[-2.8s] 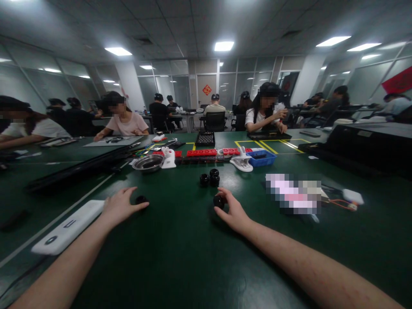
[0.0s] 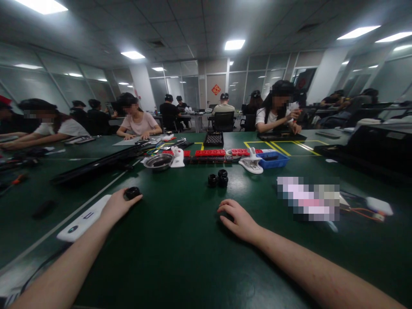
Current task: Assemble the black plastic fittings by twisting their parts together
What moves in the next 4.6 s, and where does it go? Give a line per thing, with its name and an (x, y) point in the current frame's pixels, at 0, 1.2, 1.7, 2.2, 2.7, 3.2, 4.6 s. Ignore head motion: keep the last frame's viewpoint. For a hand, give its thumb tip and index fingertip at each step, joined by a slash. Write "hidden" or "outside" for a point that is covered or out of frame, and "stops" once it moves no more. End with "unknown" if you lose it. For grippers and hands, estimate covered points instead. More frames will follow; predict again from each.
black plastic fitting cap: (223, 174) (224, 173) (241, 194) (224, 217) (219, 214) stops
right hand: (223, 218)/(218, 214) (222, 169)/(222, 169) (238, 195)/(240, 192) (218, 222)/(218, 213) (220, 228)/(217, 205) stops

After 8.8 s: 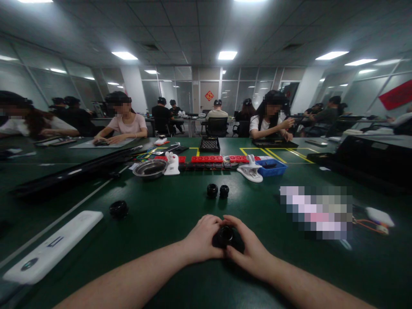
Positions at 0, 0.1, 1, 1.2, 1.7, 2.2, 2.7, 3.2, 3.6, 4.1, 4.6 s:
black plastic fitting cap: (229, 235) (227, 236) (227, 237) (227, 236) (227, 237) (227, 235) (228, 233) (223, 228) (225, 232) stops
left hand: (226, 256)/(228, 230) (227, 256)/(228, 230) (226, 255)/(228, 229) (226, 256)/(227, 231) (228, 258)/(226, 231) (227, 256)/(225, 230) (228, 254)/(225, 231) (226, 237)/(224, 232) (224, 250)/(224, 228) (221, 248)/(225, 229) (221, 245)/(225, 228)
right hand: (230, 247)/(225, 218) (229, 248)/(225, 216) (227, 248)/(225, 216) (226, 248)/(225, 217) (226, 248)/(226, 217) (228, 249)/(226, 217) (229, 247)/(226, 216) (224, 235)/(218, 220) (228, 245)/(221, 218) (225, 243)/(222, 217) (226, 241)/(222, 216)

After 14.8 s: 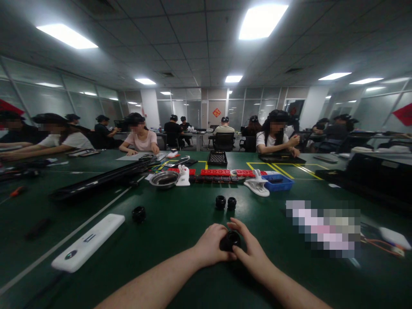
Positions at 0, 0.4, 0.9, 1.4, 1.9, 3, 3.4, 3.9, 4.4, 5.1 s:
right hand: (236, 246)/(232, 220) (235, 246)/(231, 222) (235, 245)/(232, 222) (234, 243)/(232, 222) (232, 243)/(234, 223) (231, 243)/(232, 221) (232, 246)/(233, 219) (232, 246)/(232, 219) (229, 251)/(232, 218) (234, 248)/(231, 222)

